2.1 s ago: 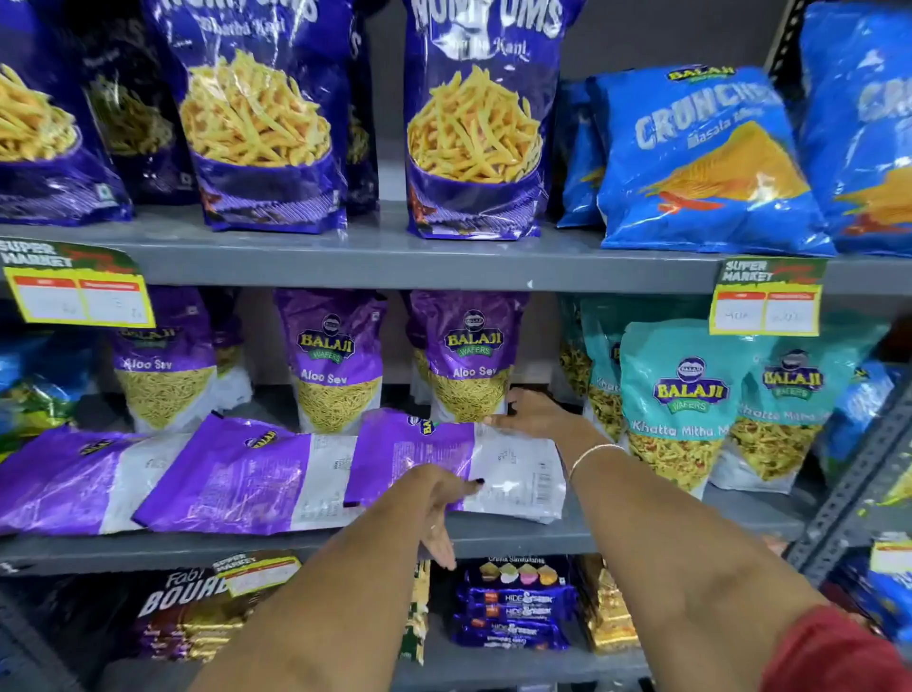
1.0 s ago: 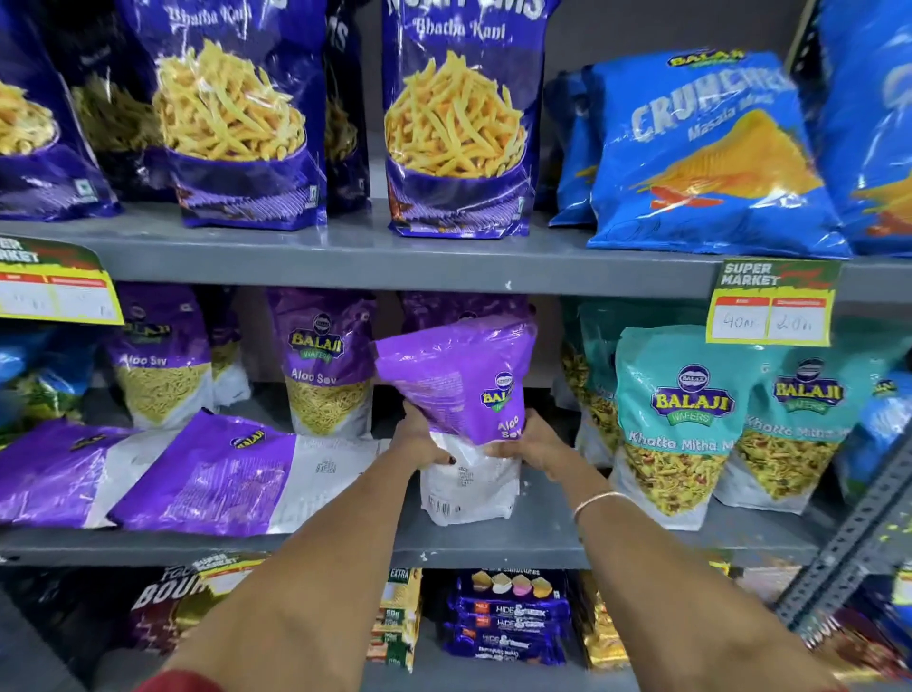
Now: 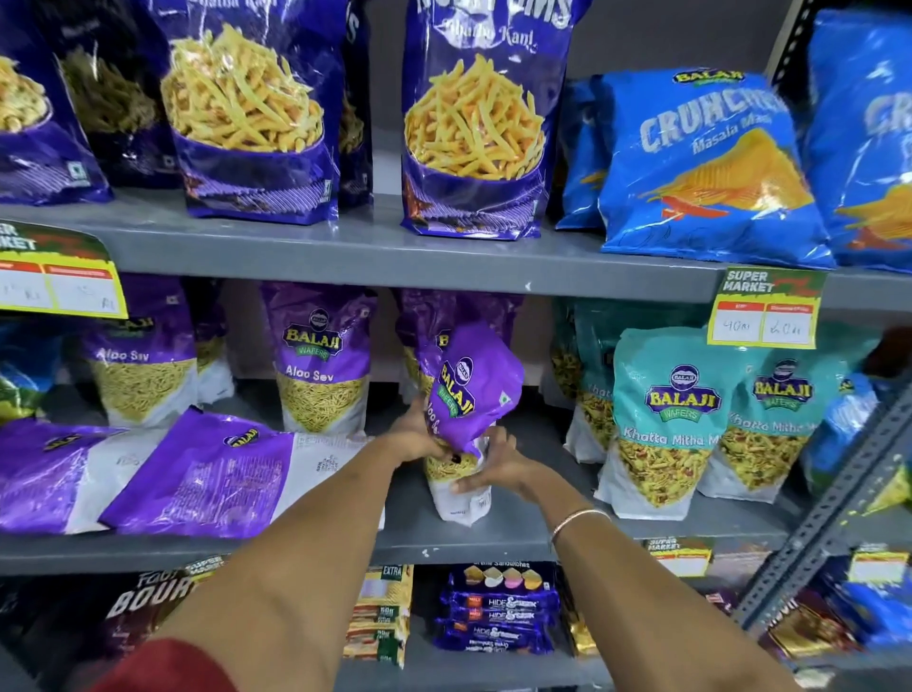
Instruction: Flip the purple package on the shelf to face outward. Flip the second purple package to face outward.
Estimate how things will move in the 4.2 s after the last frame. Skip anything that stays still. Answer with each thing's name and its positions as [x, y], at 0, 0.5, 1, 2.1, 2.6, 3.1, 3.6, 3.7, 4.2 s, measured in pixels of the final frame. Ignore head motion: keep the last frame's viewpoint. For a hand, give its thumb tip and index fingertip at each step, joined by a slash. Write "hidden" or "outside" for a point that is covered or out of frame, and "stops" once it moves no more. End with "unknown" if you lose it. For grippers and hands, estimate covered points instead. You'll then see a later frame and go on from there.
purple Balaji Aloo Sev pouch: [465, 417] [483, 406] [483, 412] [506, 421] stops
purple Balaji Aloo Sev pouch: [235, 478] [235, 478] [235, 478] [266, 476] [290, 478] [281, 423] [327, 417] [330, 419] [337, 415]
left hand: [449, 466]/[429, 400] [447, 450]/[429, 413] [472, 466]/[438, 421] [297, 451]/[305, 470] unknown
right hand: [454, 491]/[479, 435] [498, 460]/[497, 436] [498, 460]/[501, 437] [389, 367]/[388, 326] [318, 459]/[347, 436] [316, 454]/[339, 438] [327, 475]/[366, 455] [345, 472]/[368, 455] [284, 502]/[339, 438]

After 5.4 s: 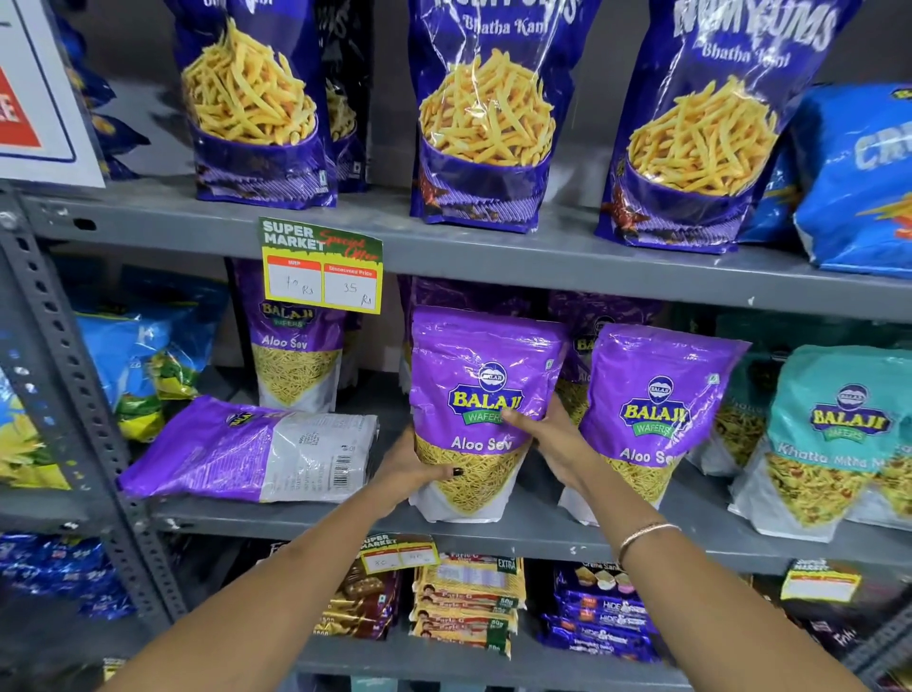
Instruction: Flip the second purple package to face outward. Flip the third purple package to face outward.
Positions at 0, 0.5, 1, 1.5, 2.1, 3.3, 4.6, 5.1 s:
purple Balaji Aloo Sev pouch: [256, 454] [260, 452] [266, 450] [270, 447] [287, 398] [282, 387] [257, 406] [254, 403]
left hand: [460, 469]/[434, 425] [332, 443]/[304, 450] [311, 479]/[291, 448] [318, 451]/[300, 470] [274, 444]/[250, 385] [251, 442]/[244, 394] [205, 403]/[208, 396] [196, 391]/[190, 387]
right hand: [499, 413]/[518, 387] [380, 390]/[384, 337] [323, 417]/[333, 430] [306, 440]/[334, 438] [272, 448]/[329, 434] [291, 448]/[305, 416] [311, 444]/[301, 423] [329, 419]/[322, 413]

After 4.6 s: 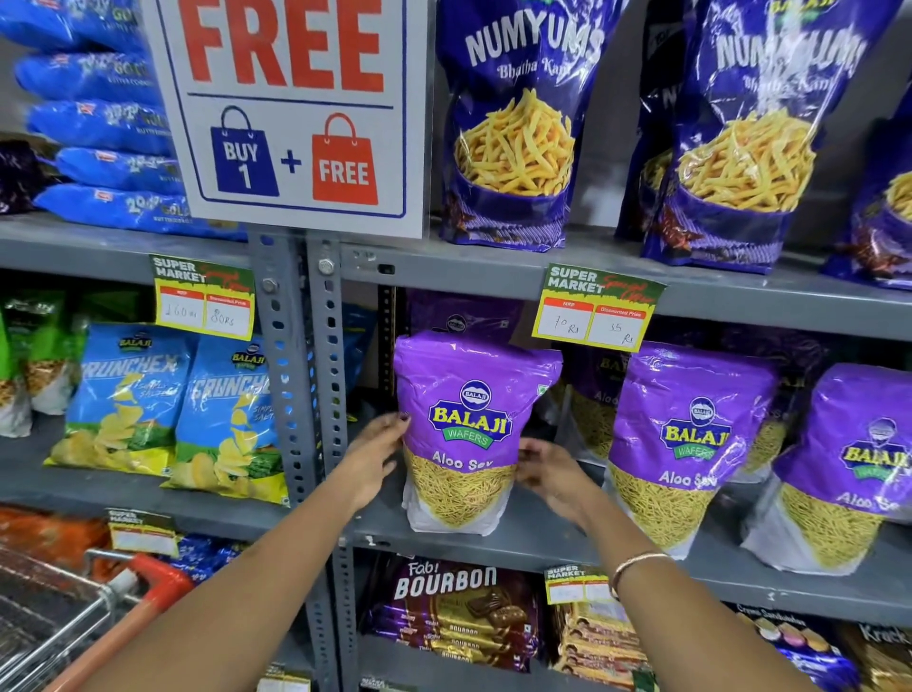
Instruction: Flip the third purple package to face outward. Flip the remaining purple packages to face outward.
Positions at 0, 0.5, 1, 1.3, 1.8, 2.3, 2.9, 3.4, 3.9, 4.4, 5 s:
purple Balaji Aloo Sev pouch: [845, 469] [845, 469] [845, 469] [845, 469] [845, 469] [845, 469] [845, 469] [845, 469] [817, 466] [797, 463] [796, 464]
purple Balaji Aloo Sev pouch: [683, 448] [683, 448] [683, 448] [683, 448] [692, 449] [676, 446] [664, 445] stops
left hand: [415, 428]/[413, 420] [403, 415]/[402, 412] [384, 468]/[403, 457] [403, 459]/[396, 445] [699, 525]/[610, 455] [660, 511]/[605, 467] [611, 454]/[619, 449] [584, 446]/[582, 442] [894, 552]/[780, 484] [849, 508]/[778, 477] [769, 463]/[791, 477]
right hand: [509, 471]/[499, 449] [524, 447]/[522, 441] [528, 468]/[524, 466] [556, 457]/[537, 449] [691, 356]/[696, 343] [666, 360]/[661, 349] [717, 468]/[700, 466] [735, 457]/[710, 450] [896, 383]/[889, 365] outside/[908, 370] outside

